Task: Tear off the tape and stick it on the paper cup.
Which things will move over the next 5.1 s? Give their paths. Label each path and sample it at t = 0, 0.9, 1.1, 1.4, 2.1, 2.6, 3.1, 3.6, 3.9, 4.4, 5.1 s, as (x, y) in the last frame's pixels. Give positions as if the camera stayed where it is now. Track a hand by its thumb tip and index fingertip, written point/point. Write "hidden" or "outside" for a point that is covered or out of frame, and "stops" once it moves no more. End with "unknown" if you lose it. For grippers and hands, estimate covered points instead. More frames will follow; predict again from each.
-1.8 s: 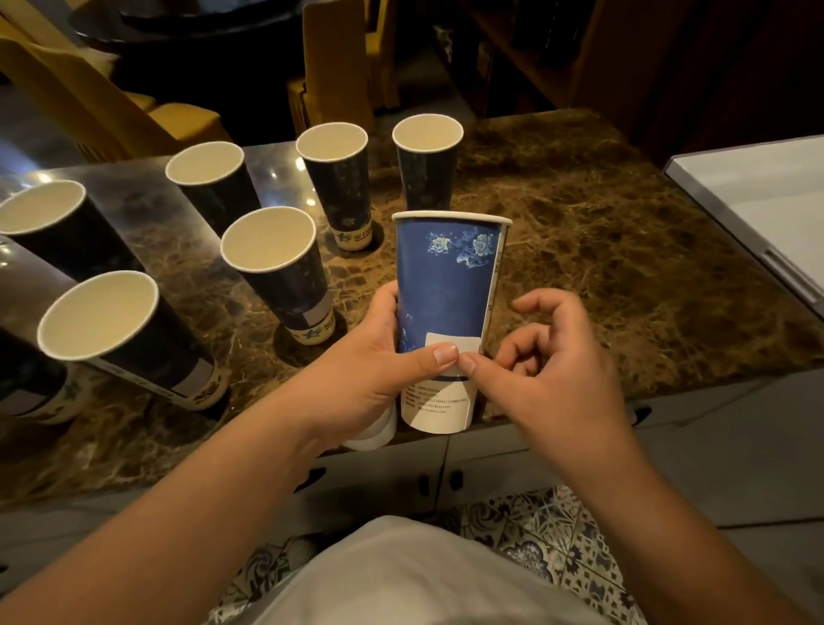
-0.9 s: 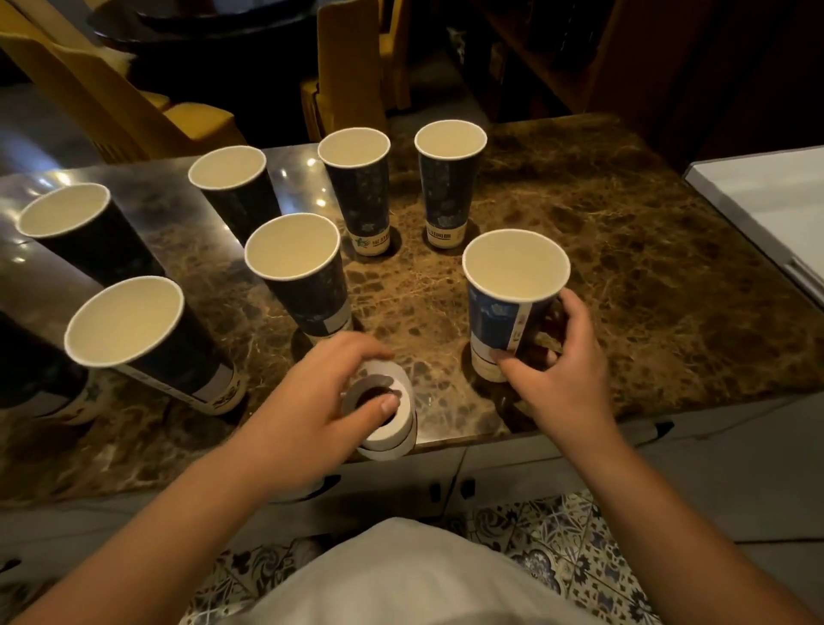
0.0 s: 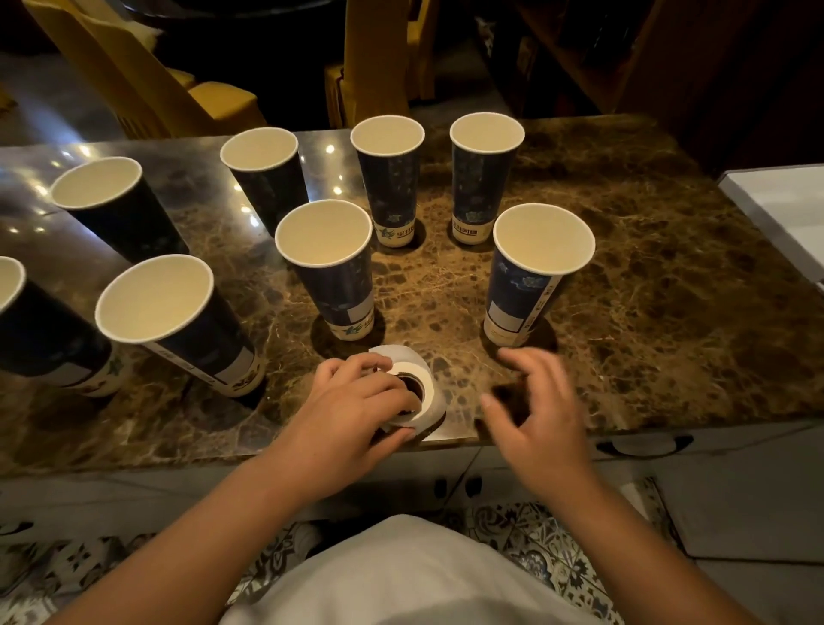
white tape roll: (408, 392) (430, 413) stops
white piece of tape: hidden hidden hidden hidden (404, 423) (415, 410) (482, 353) (433, 379) (450, 380) (422, 389) (102, 270)
left hand: (410, 437)/(418, 410) (388, 405)/(403, 398) (396, 406)/(414, 406) (394, 400)/(412, 404) (405, 413)/(418, 419) (400, 403)/(416, 401) (390, 375)/(388, 338) (429, 378)/(429, 391) (435, 395)/(439, 408) (416, 387)/(405, 401) outside
right hand: (481, 392)/(498, 343) (451, 371)/(458, 342) (449, 370)/(459, 349) (422, 405)/(425, 391) (405, 419)/(413, 418) (431, 399)/(441, 417) (502, 355)/(495, 370) (459, 367)/(461, 366) (470, 383)/(465, 331) (435, 379)/(432, 378) (141, 270)/(108, 263)

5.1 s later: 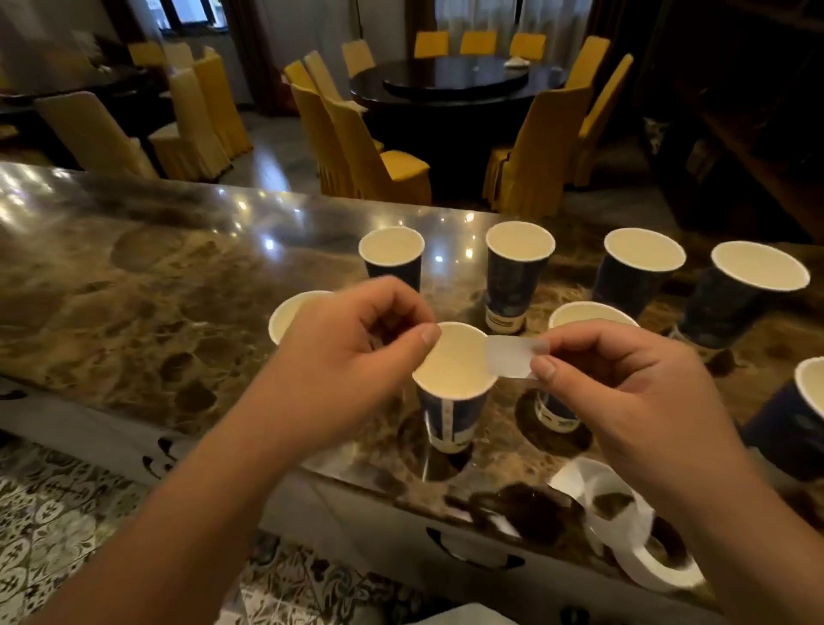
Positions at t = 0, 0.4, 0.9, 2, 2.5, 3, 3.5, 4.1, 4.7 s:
blue paper cup: (393, 258) (393, 278) (381, 189) (304, 230) (293, 235) (311, 211) (334, 178) (381, 262) (384, 266)
white piece of tape: (511, 357) (419, 298) (387, 238) (313, 251) (321, 263) (325, 250) (333, 233) (380, 303) (381, 307)
left hand: (442, 333)/(444, 333) (375, 254)/(389, 238) (338, 157)/(323, 160) (263, 142)/(280, 142) (254, 146)/(265, 142) (258, 223)/(272, 91) (314, 184)/(299, 81) (374, 275)/(375, 229) (326, 216)/(332, 169)
right hand: (537, 363)/(526, 356) (400, 301)/(385, 285) (348, 241)/(327, 215) (256, 224)/(264, 229) (245, 232)/(301, 214) (277, 215)/(315, 187) (322, 186)/(363, 112) (373, 254)/(403, 243) (378, 246)/(410, 211)

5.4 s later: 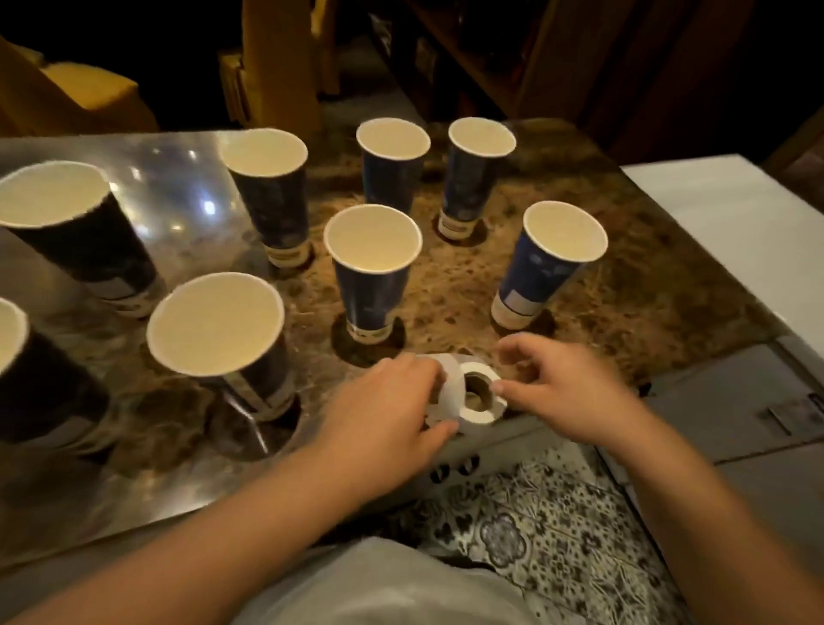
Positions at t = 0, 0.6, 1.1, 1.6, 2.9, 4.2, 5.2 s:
white piece of tape: hidden hidden hidden hidden (457, 396) (536, 374) (360, 237)
left hand: (461, 423)/(446, 382) (422, 396)/(431, 384) (436, 383)/(444, 380) (462, 401)/(461, 358) (449, 391)/(462, 387) (532, 370)/(528, 391) (267, 182)/(281, 152)
right hand: (487, 386)/(487, 345) (482, 443)/(473, 373) (487, 394)/(478, 344) (479, 369)/(474, 351) (457, 391)/(468, 398) (557, 366)/(533, 315) (383, 232)/(377, 215)

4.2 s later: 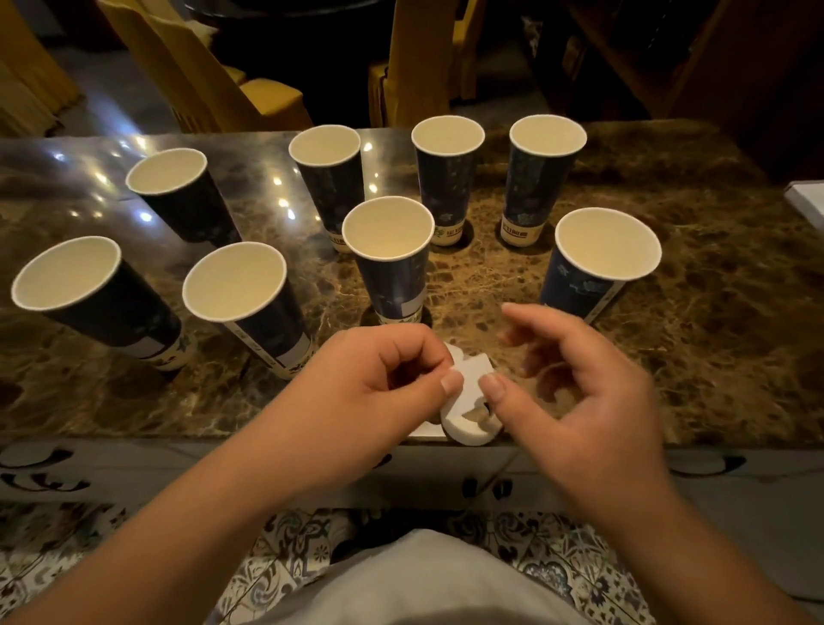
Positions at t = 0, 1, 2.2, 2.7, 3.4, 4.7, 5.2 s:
blue paper cup: (331, 180) (321, 174) (276, 53) (289, 38) (290, 41) (321, 209) (316, 213)
white piece of tape: (470, 380) (297, 211) (327, 101) (338, 100) (316, 88) (328, 241) hidden
left hand: (463, 374)/(460, 396) (315, 171)/(334, 145) outside outside outside (311, 192)/(319, 161) (434, 398)/(434, 375)
right hand: (489, 376)/(488, 318) (316, 208)/(315, 193) (318, 86)/(330, 82) (321, 101)/(363, 29) (279, 113)/(326, 13) (428, 258)/(448, 208) (451, 364)/(456, 333)

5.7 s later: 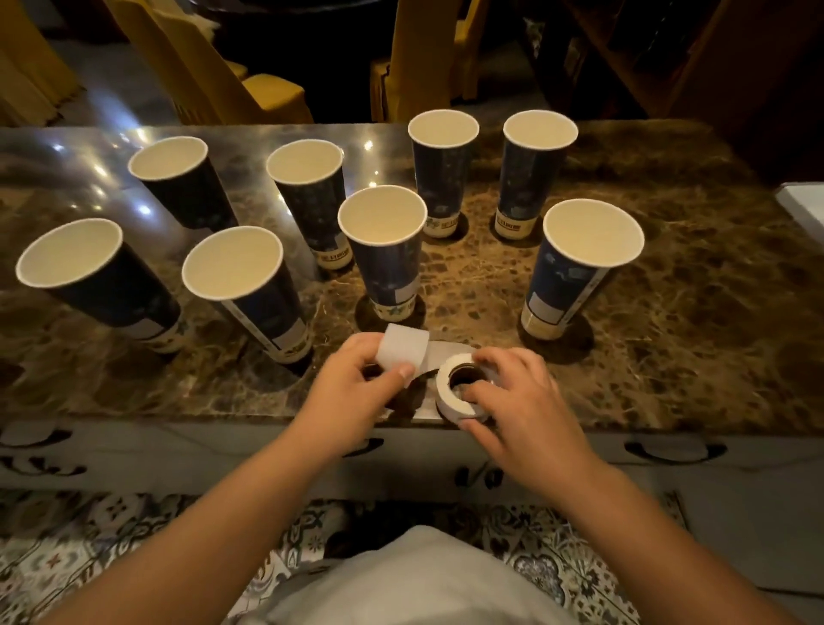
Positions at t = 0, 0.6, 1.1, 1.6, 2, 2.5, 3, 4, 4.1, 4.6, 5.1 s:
white piece of tape: hidden hidden hidden hidden hidden (413, 388) (422, 391) (441, 377) (438, 388) (440, 356) (543, 233)
left hand: (408, 365)/(414, 343) (379, 336)/(394, 329) (382, 354)/(396, 351) (397, 363)/(409, 362) (407, 381)/(420, 389) (406, 400)/(423, 402) (392, 392)/(403, 398) (446, 401)/(424, 381) (431, 391)/(424, 388) (428, 362)/(437, 365) (447, 109)/(440, 87)
right hand: (462, 429)/(462, 400) (419, 409)/(427, 339) (428, 359)/(413, 356) (428, 363)/(434, 359) (412, 387)/(427, 399) (418, 405)/(422, 420) (450, 402)/(444, 416) (448, 378)/(455, 403) (448, 383)/(447, 408) (449, 365)/(451, 370) (540, 232)/(556, 249)

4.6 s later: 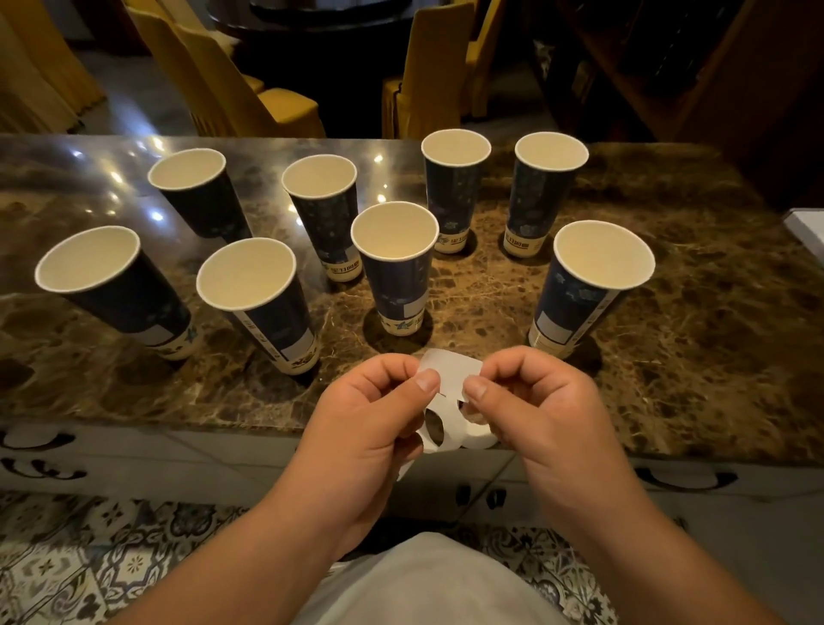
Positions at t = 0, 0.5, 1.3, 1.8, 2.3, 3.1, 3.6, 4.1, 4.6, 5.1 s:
blue paper cup: (453, 188) (453, 188) (482, 106) (504, 89) (507, 127) (508, 67) (454, 167) (464, 207) (462, 214) (468, 199)
white piece of tape: (449, 374) (552, 263) (594, 207) (547, 145) (527, 197) (515, 143) (452, 205) (462, 243) (461, 248) (467, 237)
left hand: (437, 379)/(447, 383) (467, 135)/(460, 114) (473, 44)/(489, 34) outside outside outside (462, 127)/(461, 128) (470, 181)/(472, 172) (467, 189)/(473, 174) (495, 359)/(508, 311)
right hand: (458, 383)/(460, 388) (553, 255)/(569, 272) (590, 191)/(622, 202) (533, 131)/(565, 151) (522, 161)/(567, 191) (557, 125)/(628, 43) (558, 223)/(558, 204) (544, 259)/(540, 259) (555, 261)/(548, 264) (544, 346)/(537, 342)

